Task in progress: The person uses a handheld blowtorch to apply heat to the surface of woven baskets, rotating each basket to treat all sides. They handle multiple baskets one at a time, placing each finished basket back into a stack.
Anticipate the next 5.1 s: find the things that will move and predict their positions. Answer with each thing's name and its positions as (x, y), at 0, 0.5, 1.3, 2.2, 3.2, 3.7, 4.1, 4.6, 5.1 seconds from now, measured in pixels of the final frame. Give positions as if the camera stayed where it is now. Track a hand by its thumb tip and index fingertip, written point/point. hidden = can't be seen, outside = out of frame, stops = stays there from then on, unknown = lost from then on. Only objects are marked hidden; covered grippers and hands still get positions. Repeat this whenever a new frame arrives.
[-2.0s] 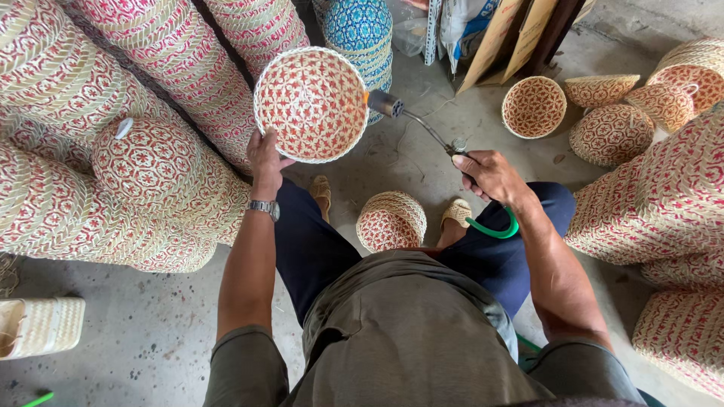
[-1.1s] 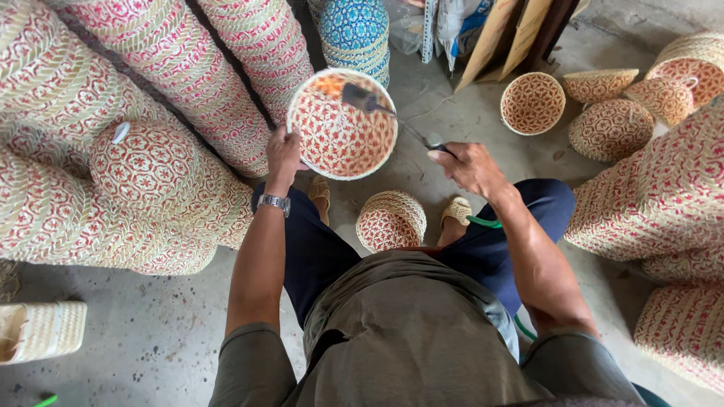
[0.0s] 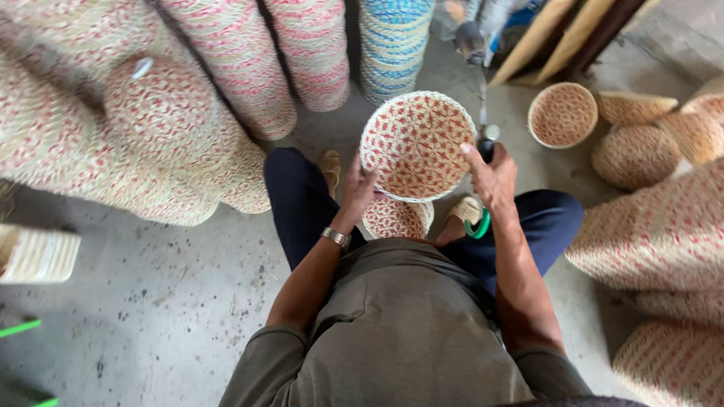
blowtorch with green hose: (483, 104) (482, 112) (447, 133) (553, 60) (538, 83) (534, 91) (525, 78) (518, 64) (500, 63)
red-patterned woven bowl basket: (419, 147) (419, 155) (329, 93) (218, 55) (132, 76) (132, 72) (133, 81) (154, 103) (154, 103)
left hand: (376, 171)/(358, 145) (373, 174)/(352, 147) (290, 109)/(302, 105) (168, 75)/(179, 55) (130, 62)/(62, 69) (150, 72)/(92, 25) (151, 83)/(90, 43) (349, 130)/(342, 107) (391, 190)/(374, 190)
right hand: (463, 147)/(478, 159) (464, 155)/(480, 159) (466, 165)/(475, 180) (527, 88)/(535, 82) (527, 96)/(537, 100) (520, 98)/(530, 106) (516, 103)/(522, 99) (507, 92)/(520, 82) (500, 91)/(513, 90)

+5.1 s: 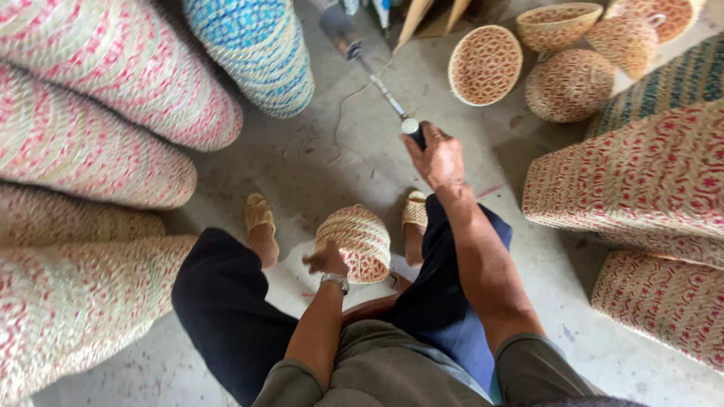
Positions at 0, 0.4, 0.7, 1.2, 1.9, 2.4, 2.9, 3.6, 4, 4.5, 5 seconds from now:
blowtorch with green hose: (390, 99) (394, 104) (410, 95) (424, 90) (393, 101) (377, 111) (377, 113) (406, 94) (402, 114) (330, 206) (326, 242)
red-patterned woven bowl basket: (354, 256) (348, 218) (362, 170) (369, 162) (360, 178) (356, 171) (353, 178) (330, 163) (249, 188) (147, 172) (113, 168)
red-patterned woven bowl basket: hidden hidden hidden (385, 123) (361, 122) stops
left hand: (333, 242)/(315, 246) (350, 215)/(347, 219) (364, 176)/(360, 179) (372, 162)/(374, 163) (367, 174)/(366, 171) (355, 160)/(361, 157) (363, 163)/(368, 167) (327, 188)/(328, 184) (209, 224)/(217, 217) (78, 251)/(94, 220) (23, 280)/(44, 232)
right hand: (402, 136)/(419, 128) (402, 146)/(418, 138) (410, 140)/(427, 136) (404, 140)/(439, 139) (398, 139)/(425, 137) (372, 163)/(409, 147) (371, 166)/(409, 151) (402, 136)/(425, 140) (418, 155)/(432, 148) (374, 244)/(390, 239) (367, 282)/(387, 278)

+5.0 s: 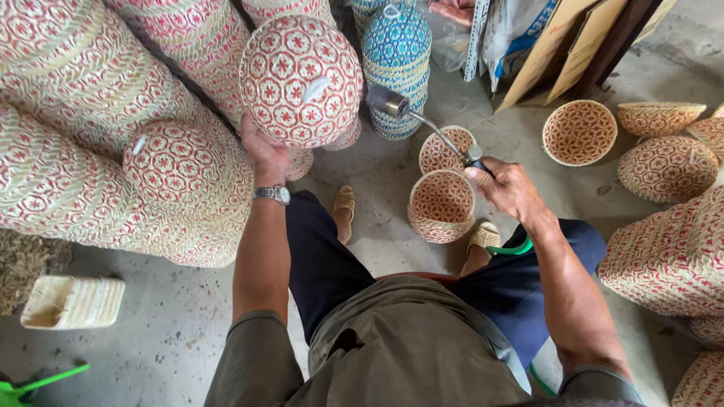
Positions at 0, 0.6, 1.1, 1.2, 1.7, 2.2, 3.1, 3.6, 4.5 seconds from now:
blowtorch with green hose: (443, 137) (454, 145) (479, 132) (481, 128) (472, 133) (470, 135) (455, 150) (457, 155) (444, 147)
red-patterned woven bowl basket: (301, 81) (317, 84) (341, 99) (344, 103) (346, 110) (349, 103) (351, 120) (344, 114) (346, 121)
left hand: (245, 114)/(261, 96) (251, 94)/(264, 80) (288, 85)/(286, 108) (294, 87)/(293, 108) (310, 93)/(306, 117) (315, 99)/(318, 122) (307, 129)/(317, 124) (301, 127)/(310, 121) (323, 134)/(327, 128)
right hand: (466, 172)/(478, 183) (477, 175)/(488, 192) (504, 162)/(514, 185) (505, 161)/(513, 183) (495, 163)/(505, 183) (489, 166)/(501, 176) (481, 180)/(492, 187) (480, 179)/(490, 190) (464, 179)/(475, 177)

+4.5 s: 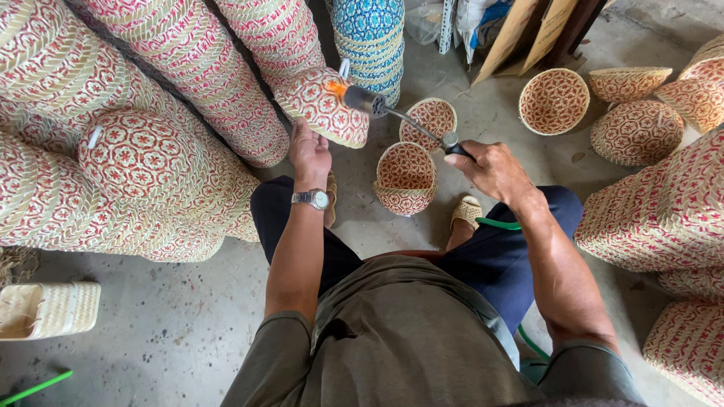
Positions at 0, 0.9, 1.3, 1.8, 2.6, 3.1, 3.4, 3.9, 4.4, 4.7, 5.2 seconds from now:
blowtorch with green hose: (424, 130) (438, 128) (454, 121) (435, 138) (436, 133) (439, 120) (448, 105) (415, 103) (423, 73) (432, 84) (440, 99)
red-patterned woven bowl basket: (322, 107) (309, 98) (310, 88) (307, 97) (318, 107) (289, 80) (295, 76) (326, 94) (369, 122) (394, 147) (398, 173)
left hand: (300, 122)/(303, 116) (262, 132)/(272, 118) (248, 115)/(260, 101) (265, 93)/(271, 85) (281, 101)/(291, 91) (314, 130)/(317, 120) (312, 142)/(320, 129) (343, 152)/(348, 140) (410, 167)/(410, 158) (414, 177)/(413, 160) (351, 163)/(354, 165)
right hand: (446, 162)/(456, 159) (464, 158)/(476, 175) (483, 149)/(492, 174) (472, 162)/(476, 172) (463, 157)/(474, 163) (464, 150)/(475, 154) (469, 139)/(484, 153) (436, 131)/(446, 126) (412, 132)/(445, 127) (439, 131)/(456, 125) (448, 141)/(467, 136)

